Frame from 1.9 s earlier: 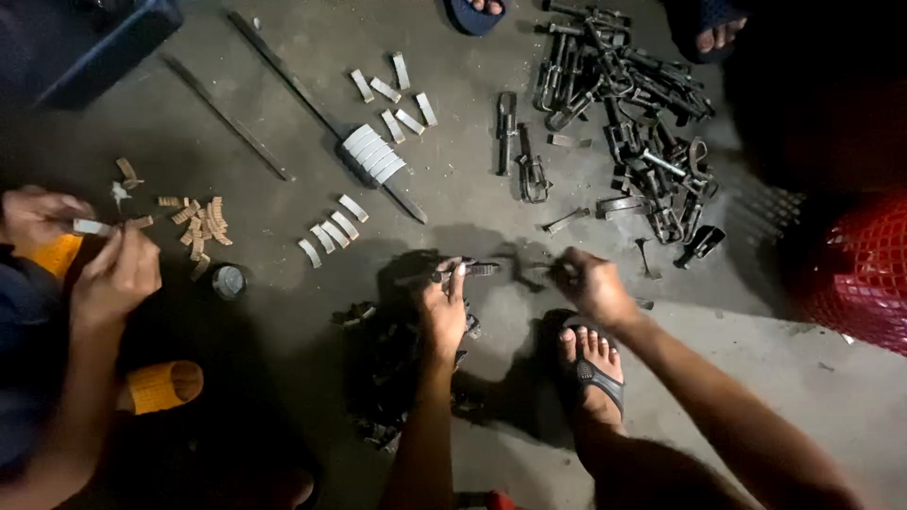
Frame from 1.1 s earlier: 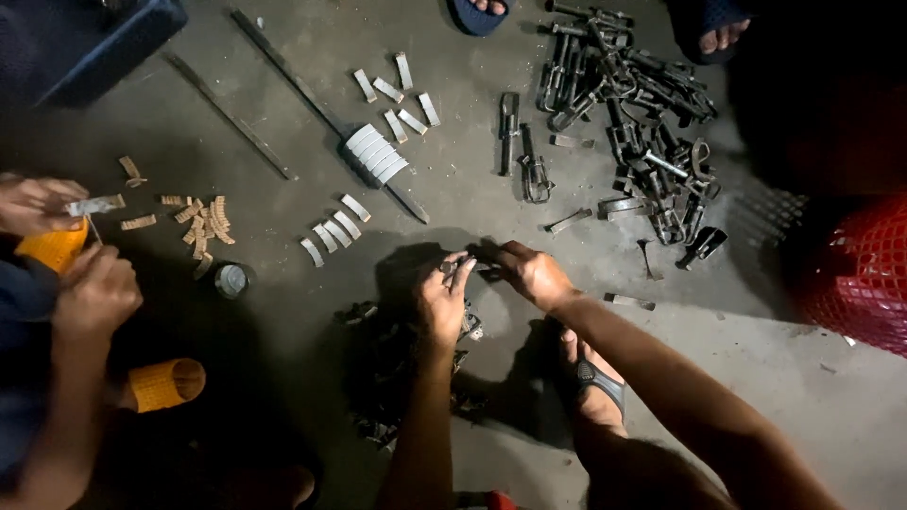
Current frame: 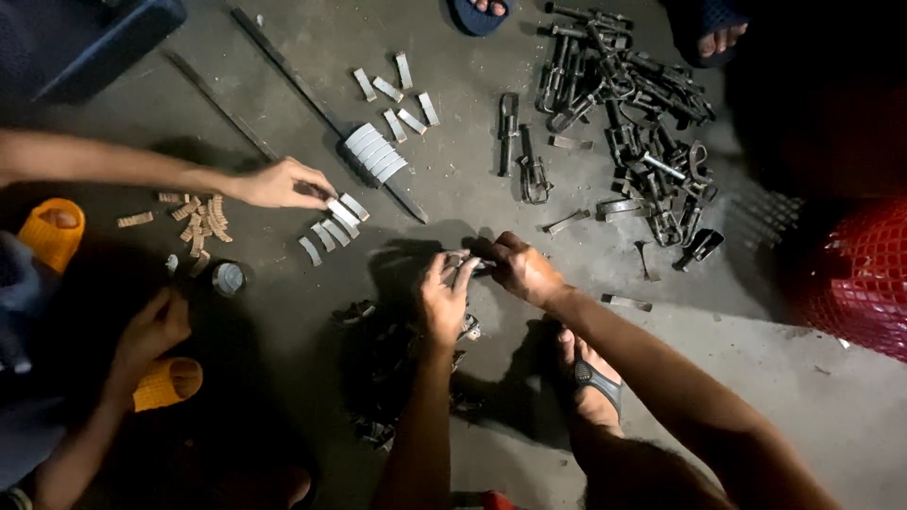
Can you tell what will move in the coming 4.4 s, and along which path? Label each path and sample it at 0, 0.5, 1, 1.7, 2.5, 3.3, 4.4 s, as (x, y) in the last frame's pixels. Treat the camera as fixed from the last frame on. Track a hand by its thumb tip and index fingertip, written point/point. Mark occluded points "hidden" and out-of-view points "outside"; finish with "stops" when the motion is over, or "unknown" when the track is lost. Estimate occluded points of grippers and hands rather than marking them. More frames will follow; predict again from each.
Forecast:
metal screw clamp holding a curved shoe: (468, 262) (475, 265) (479, 267) (478, 266) outside outside outside
metal T-handle socket wrench: hidden hidden hidden (534, 289) outside outside outside
left hand: (478, 263)/(468, 256) (468, 272)/(471, 235) (489, 255)/(430, 225) (495, 273)/(478, 255) outside outside outside
right hand: (489, 269)/(487, 259) (491, 270)/(489, 259) (483, 275)/(482, 262) (528, 307)/(538, 286) outside outside outside

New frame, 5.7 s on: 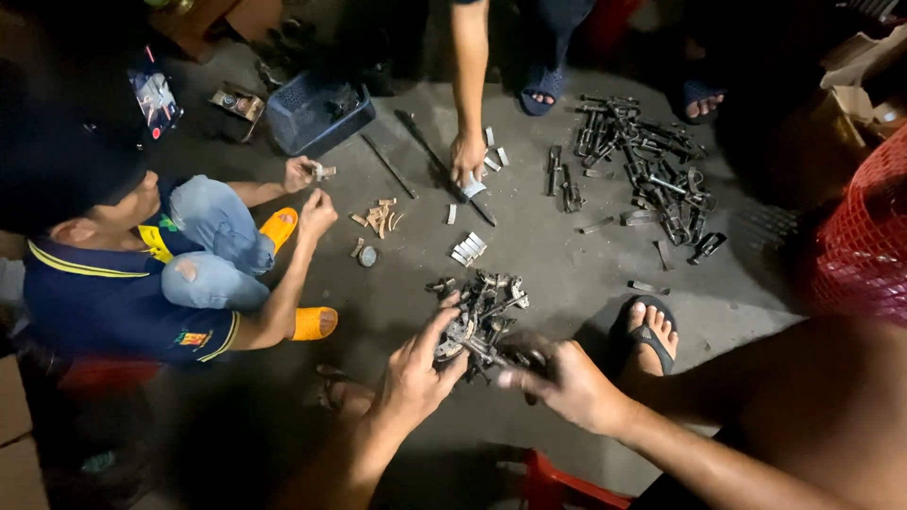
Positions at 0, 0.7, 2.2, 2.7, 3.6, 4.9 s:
metal screw clamp holding a curved shoe: (462, 339) (460, 336) (469, 358) (474, 357) (464, 349) (476, 360)
metal T-handle socket wrench: (510, 361) (505, 358) (521, 382) (518, 385) (516, 370) (548, 348)
left hand: (461, 357)/(453, 307) (465, 354)/(452, 305) (476, 371)/(475, 325) (474, 376)/(473, 313) (469, 363)/(451, 318) (491, 369)/(486, 346)
right hand: (501, 384)/(502, 353) (506, 373)/(509, 364) (491, 345)/(487, 337) (504, 326)/(504, 353) (520, 347)/(522, 355) (534, 327)/(549, 334)

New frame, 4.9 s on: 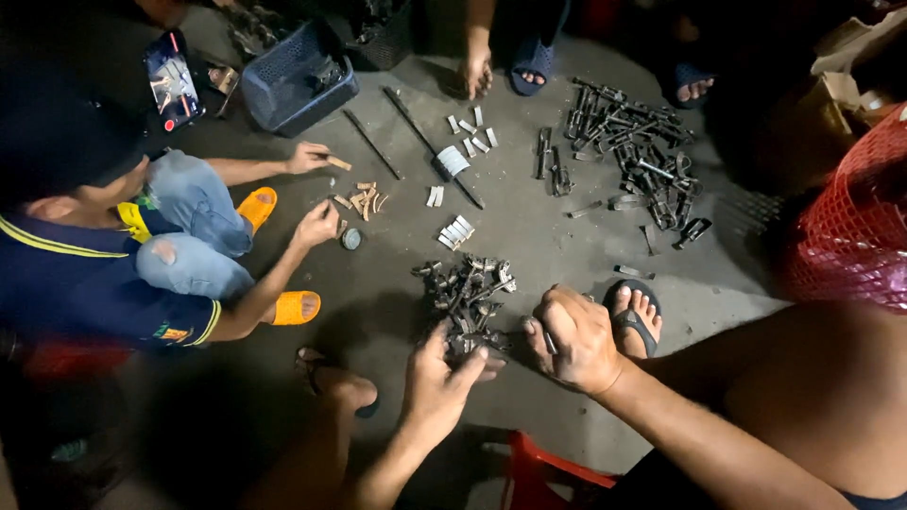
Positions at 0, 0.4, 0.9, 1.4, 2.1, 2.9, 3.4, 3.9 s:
metal screw clamp holding a curved shoe: (468, 347) (466, 344) (468, 330) (463, 334) (464, 334) (438, 317) (423, 325) (422, 329)
metal T-handle socket wrench: (543, 337) (546, 332) (544, 322) (538, 329) (524, 350) (500, 343) (483, 348) (482, 350)
left hand: (483, 357)/(479, 334) (476, 350)/(446, 316) (505, 342)/(475, 306) (485, 345)/(453, 314) (479, 340)/(473, 312) (443, 310)/(405, 244) (453, 316)/(427, 259) (443, 326)/(426, 263)
right hand: (529, 316)/(544, 322) (546, 303)/(546, 326) (549, 292)/(546, 322) (546, 300)/(536, 332) (528, 316)/(531, 354) (485, 343)/(487, 363) (482, 358)/(474, 350) (478, 362)/(471, 353)

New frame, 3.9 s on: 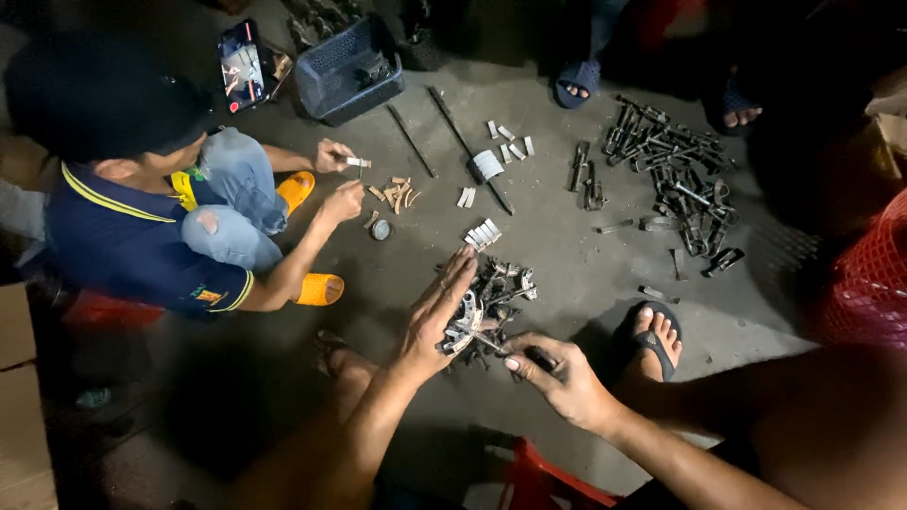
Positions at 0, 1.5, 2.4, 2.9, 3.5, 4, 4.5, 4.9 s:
metal screw clamp holding a curved shoe: (462, 326) (467, 345) hidden hidden hidden hidden hidden hidden
dark metal screw clamp: hidden hidden (698, 248) (635, 264) (577, 284) (575, 290) stops
left hand: (482, 326)/(474, 262) (445, 357)/(433, 342) (373, 262)/(378, 244) (579, 254)/(580, 261) (581, 285)/(578, 280) (587, 292)/(582, 278) stops
right hand: (511, 365)/(503, 356) (482, 350)/(485, 349) (703, 261)/(710, 258) (624, 263)/(637, 269) (482, 195)/(490, 186) (488, 204)/(481, 194) (489, 208)/(487, 201) (487, 217)/(487, 207)

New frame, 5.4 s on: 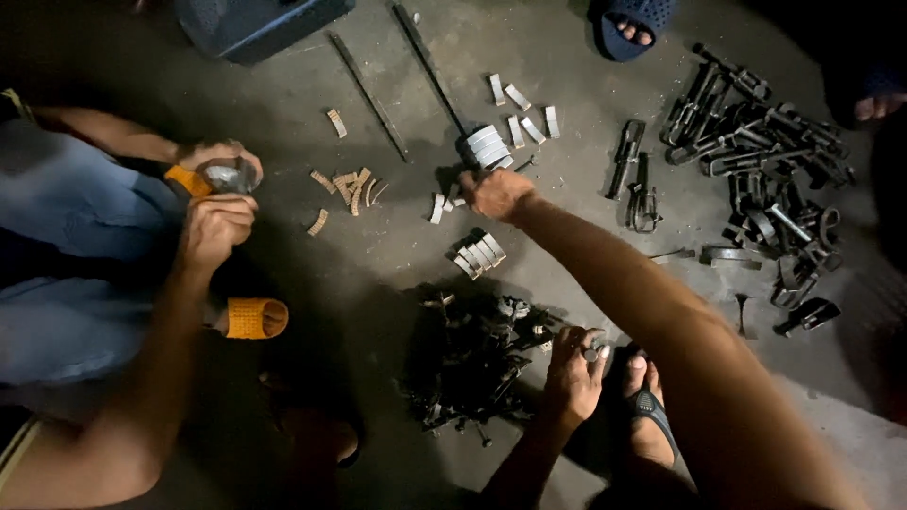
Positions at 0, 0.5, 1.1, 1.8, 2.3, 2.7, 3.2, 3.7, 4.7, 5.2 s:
metal T-handle socket wrench: hidden (558, 189) (609, 312) (616, 272) hidden hidden hidden hidden (604, 329) (649, 271)
dark metal screw clamp: (592, 347) (538, 308) (545, 288) (545, 287) (545, 291) (547, 292) (544, 291) (550, 291) (555, 292) (558, 290)
curved silver metal shoe: (496, 164) (532, 220) (577, 292) (569, 290) (564, 291) (566, 293) (563, 293) (568, 294) stops
small curved glue-coated lining pad: (495, 245) (495, 245) (495, 245) (495, 245) (495, 245) (503, 258) (504, 260) (524, 269) (578, 294) (585, 291)
left hand: (606, 355)/(601, 335) (548, 308)/(547, 312) (543, 297)/(540, 300) (545, 295)/(541, 293) (548, 293)/(546, 293) (548, 297)/(546, 297) (541, 298)/(540, 297) (546, 295)/(545, 291) (550, 294)/(543, 290) (554, 290)/(548, 285)
right hand: (488, 193)/(488, 188) (537, 202)/(554, 190) (611, 287)/(611, 303) (596, 268)/(601, 273) (514, 238)/(517, 239) (541, 235)/(536, 250) (525, 253)/(534, 259) (528, 259)/(550, 265) (582, 299)/(586, 306) (646, 290)/(649, 286)

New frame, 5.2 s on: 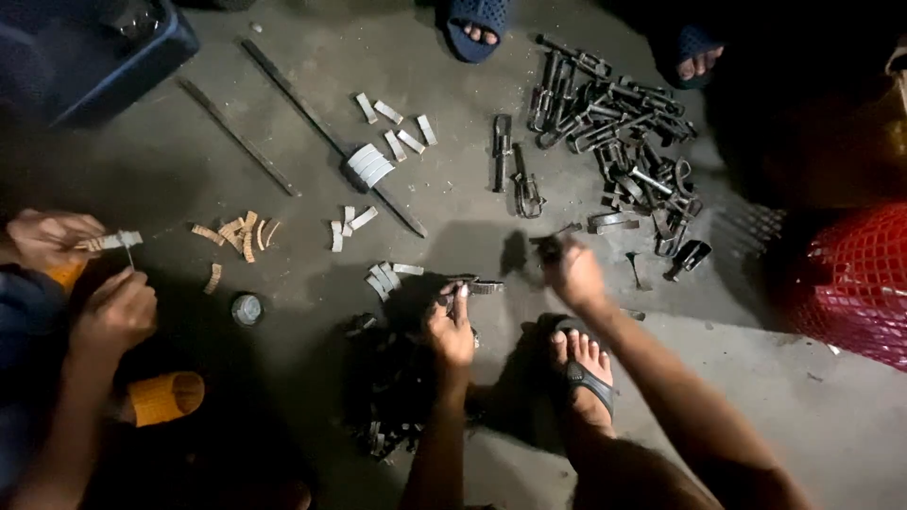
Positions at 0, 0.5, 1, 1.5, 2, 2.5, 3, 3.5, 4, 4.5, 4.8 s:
metal T-handle socket wrench: (554, 246) (566, 247) (517, 280) hidden hidden hidden (541, 299) (550, 380) outside outside outside
dark metal screw clamp: (471, 286) (473, 284) (467, 279) (473, 280) (474, 277) (485, 287) (484, 276) (496, 341) outside outside outside
left hand: (467, 287)/(461, 284) (468, 285)/(461, 283) (464, 282)/(459, 279) (472, 280)/(466, 277) (481, 280)/(478, 261) (492, 292)/(440, 255) (500, 288)/(479, 266) (498, 344)/(488, 306) outside outside outside
right hand: (556, 264)/(557, 260) (551, 263)/(561, 262) (510, 288)/(514, 275) (498, 288)/(494, 277) (491, 284)/(491, 269) (488, 294)/(490, 282) (526, 309)/(530, 294) (520, 355)/(519, 323) outside outside outside

